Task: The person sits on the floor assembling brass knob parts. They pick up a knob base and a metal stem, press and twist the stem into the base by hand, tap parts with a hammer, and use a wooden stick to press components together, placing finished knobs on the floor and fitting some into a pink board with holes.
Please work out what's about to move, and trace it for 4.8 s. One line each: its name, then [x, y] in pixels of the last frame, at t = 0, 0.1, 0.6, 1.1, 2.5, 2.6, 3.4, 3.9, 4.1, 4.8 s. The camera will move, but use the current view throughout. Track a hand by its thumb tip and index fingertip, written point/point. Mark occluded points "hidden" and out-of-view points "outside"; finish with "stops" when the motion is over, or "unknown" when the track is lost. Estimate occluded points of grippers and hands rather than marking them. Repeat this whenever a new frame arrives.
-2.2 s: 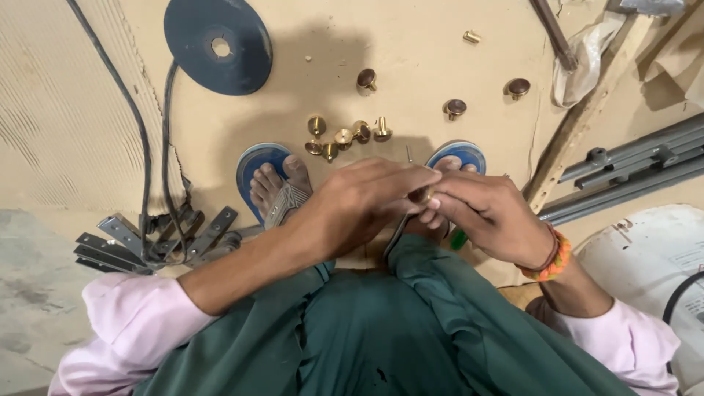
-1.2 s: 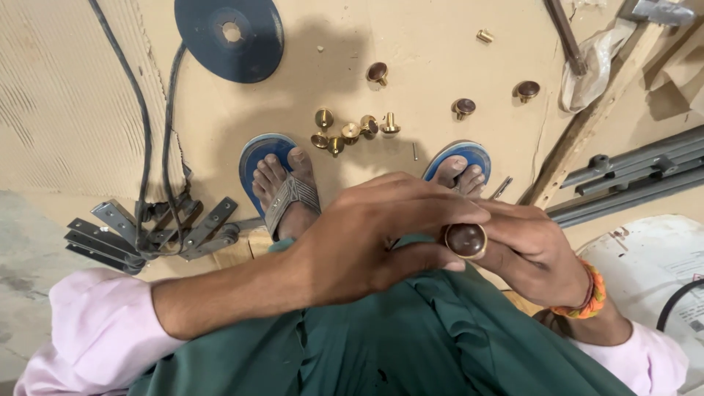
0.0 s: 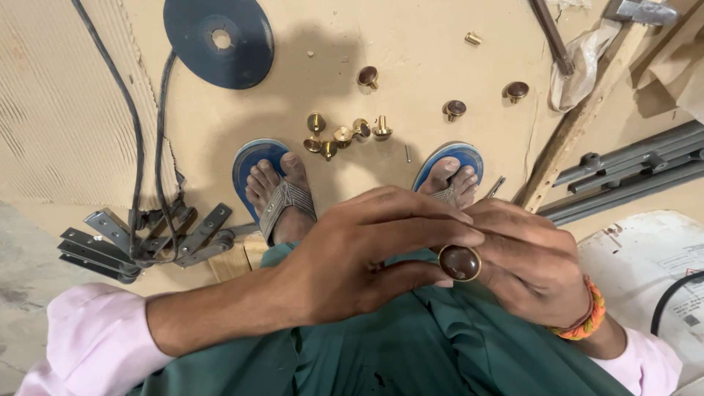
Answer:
brass knob with brown cap: [460, 262] [459, 263] [458, 268] [458, 265] [428, 274] [427, 266] [412, 212] [371, 167] [376, 162] [386, 163]
thin steel screw: [407, 152] [407, 152] [407, 152] [407, 152] [407, 152] [407, 152] [407, 152] [407, 152] [407, 152] [418, 163]
left hand: [441, 289]/[470, 240] [442, 292]/[469, 240] [437, 288]/[466, 248] [445, 287]/[470, 247] [414, 285]/[436, 249] [411, 279]/[435, 243] [415, 229]/[415, 195] [375, 184]/[374, 152] [376, 179]/[379, 147] [387, 185]/[393, 146]
right hand: [462, 260]/[457, 237] [464, 261]/[460, 239] [466, 258]/[467, 235] [462, 254]/[472, 237] [436, 279]/[425, 275] [435, 276]/[429, 272] [427, 231]/[417, 212] [470, 139]/[473, 128] [430, 153]/[430, 139] [411, 170]/[415, 144]

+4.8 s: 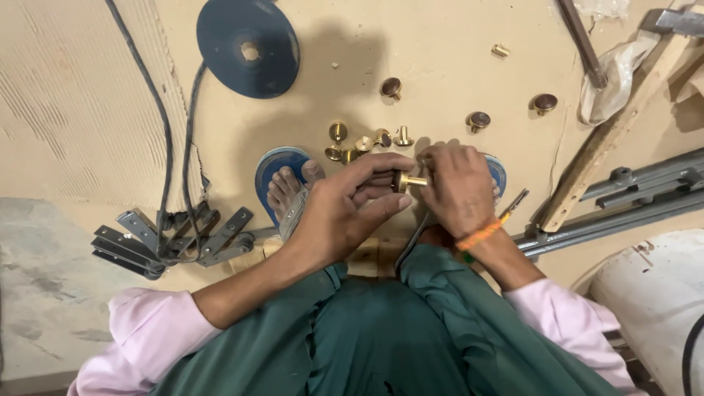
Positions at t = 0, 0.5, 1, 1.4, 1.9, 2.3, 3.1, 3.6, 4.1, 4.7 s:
brass knob with brown cap: [404, 180] [404, 176] [411, 186] [411, 189] [411, 188] [412, 192] [411, 194] [401, 200] [374, 197] hidden
thin steel screw: [439, 180] [448, 195] [438, 197] [442, 199] [446, 201] [445, 204] [440, 201] [431, 204] [390, 187] [348, 147]
hammer with wooden handle: [621, 117] [621, 117] [621, 117] [621, 117] [621, 117] [621, 117] [621, 117] [621, 117] [627, 108] [642, 125]
left hand: [404, 202]/[410, 163] [395, 191]/[409, 153] [400, 205]/[416, 167] [400, 209]/[416, 169] [401, 209]/[416, 169] [400, 216]/[417, 172] [401, 216]/[416, 176] [403, 227]/[414, 189] [392, 203]/[393, 187] [350, 162]/[351, 145]
right hand: [428, 183]/[432, 158] [456, 202]/[457, 183] [459, 205]/[456, 192] [452, 207]/[471, 194] [455, 209]/[466, 188] [453, 216]/[472, 185] [451, 214]/[467, 190] [448, 206]/[452, 199] [575, 141]/[594, 134] [622, 153]/[618, 144]

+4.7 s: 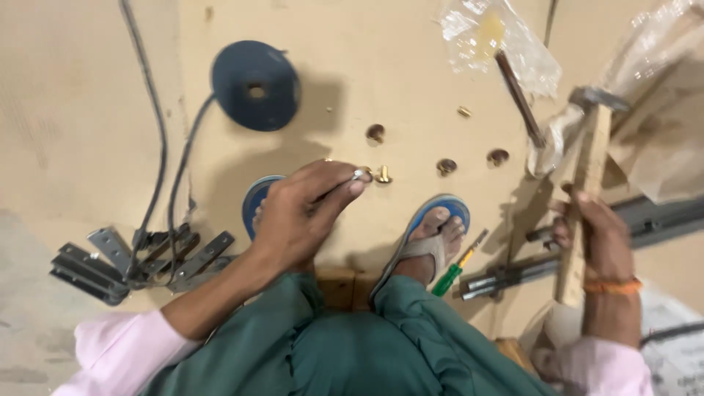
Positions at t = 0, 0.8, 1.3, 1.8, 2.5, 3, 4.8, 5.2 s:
brass knob with brown cap: hidden hidden hidden [342, 143] [350, 147] [356, 151] hidden [365, 143]
thin steel screw: [359, 176] [364, 153] [340, 144] [347, 139] [360, 136] [364, 147] hidden [371, 142]
hammer with wooden handle: [588, 181] [487, 203] [489, 191] [613, 286] [469, 196] [461, 199] [449, 184] [443, 194]
left hand: [359, 188]/[361, 174] [343, 160]/[349, 142] [336, 150]/[338, 136] [339, 145]/[343, 133] [359, 158]/[373, 134] [363, 163]/[364, 134] [367, 150]/[373, 141] [358, 151]/[362, 138]
right hand: [575, 204]/[571, 196] [485, 260]/[484, 249] [476, 243]/[473, 233] [512, 251]/[507, 236] [462, 239]/[469, 222] [461, 241]/[468, 224] [495, 248]/[507, 239] [458, 240]/[467, 228]

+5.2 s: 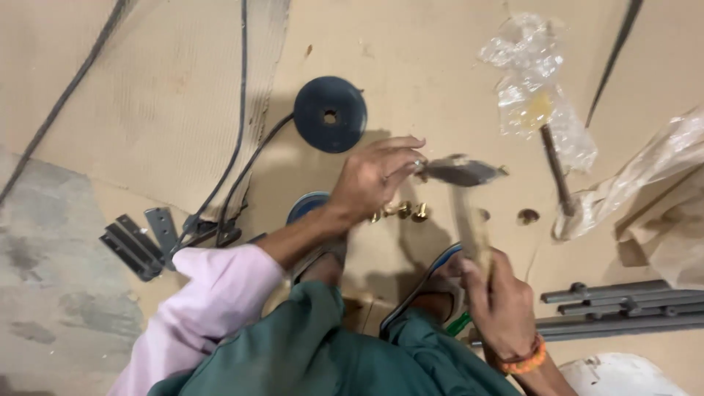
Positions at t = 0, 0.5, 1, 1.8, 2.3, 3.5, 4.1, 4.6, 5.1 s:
brass knob with brown cap: [417, 166] [411, 161] [424, 158] hidden hidden [429, 202] [443, 228] [447, 236] [438, 278]
thin steel screw: [422, 166] [422, 155] [434, 160] [416, 159] [416, 160] [454, 206] [467, 240] [468, 247] hidden
hammer with wooden handle: [471, 225] [514, 232] [561, 343] [577, 346] [577, 344] [521, 266] [543, 244] stops
left hand: [409, 172]/[415, 162] [417, 171]/[421, 151] [423, 166]/[433, 145] [410, 164]/[415, 148] [410, 168]/[417, 151] [436, 213]/[452, 188] [440, 246]/[460, 208] [442, 253]/[465, 217] [420, 295]/[456, 269]
right hand: [476, 271]/[485, 263] [495, 270]/[497, 267] [499, 287]/[513, 271] [484, 278]/[500, 261] [506, 297]/[502, 285] [533, 270]/[547, 257] [478, 239]/[487, 235] [489, 248]/[479, 231] [443, 300]/[429, 293]

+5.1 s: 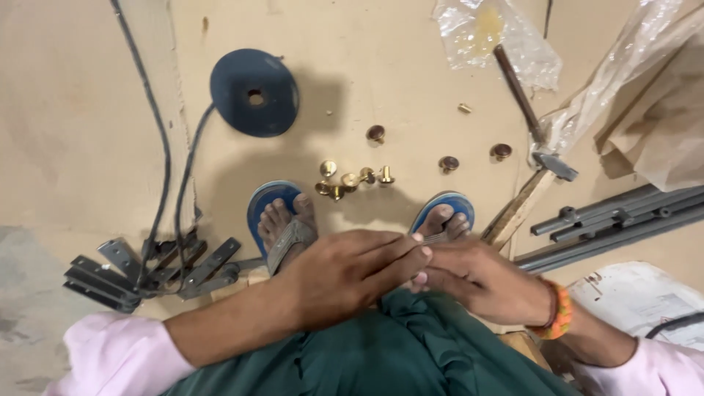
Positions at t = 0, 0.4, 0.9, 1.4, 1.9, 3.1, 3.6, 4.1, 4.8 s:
brass knob with brown cap: [408, 264] [410, 292] [400, 260] [418, 242] [413, 238] [402, 233] [399, 226] [402, 222] [402, 219]
left hand: [393, 286]/[424, 254] [397, 302]/[417, 268] [406, 281]/[407, 253] [417, 264]/[421, 225] [409, 264]/[420, 219] [391, 258]/[409, 212] [393, 247]/[402, 210] [390, 244]/[404, 201] [394, 239]/[404, 197]
right hand: [423, 277]/[408, 272] [416, 297]/[407, 296] [411, 282]/[402, 269] [435, 259]/[431, 237] [436, 250]/[436, 230] [421, 244]/[419, 230] [418, 242]/[420, 228] [417, 238]/[425, 221] [415, 238]/[422, 214]

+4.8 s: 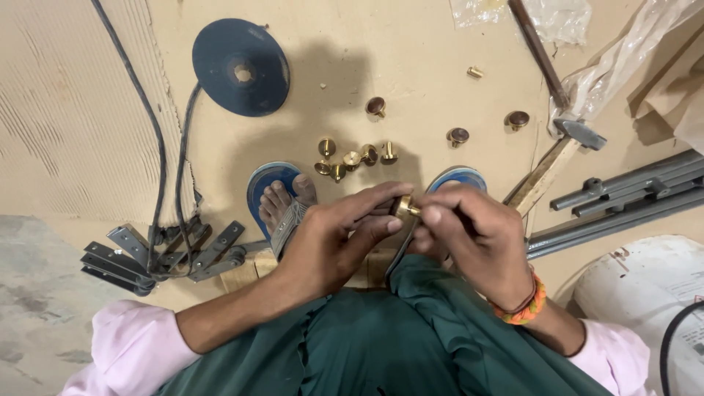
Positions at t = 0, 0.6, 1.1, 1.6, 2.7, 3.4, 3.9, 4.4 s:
brass knob with brown cap: [404, 207] [396, 212] [378, 205] [373, 195] outside outside outside hidden
thin steel screw: hidden [445, 221] [433, 223] hidden [463, 139] stops
left hand: [395, 228]/[405, 184] [386, 232]/[396, 196] [375, 223]/[378, 199] [367, 213]/[378, 173] outside outside outside outside
right hand: [419, 227]/[425, 201] [413, 229]/[419, 202] [408, 225]/[413, 209] [417, 144]/[418, 128] outside outside outside unknown

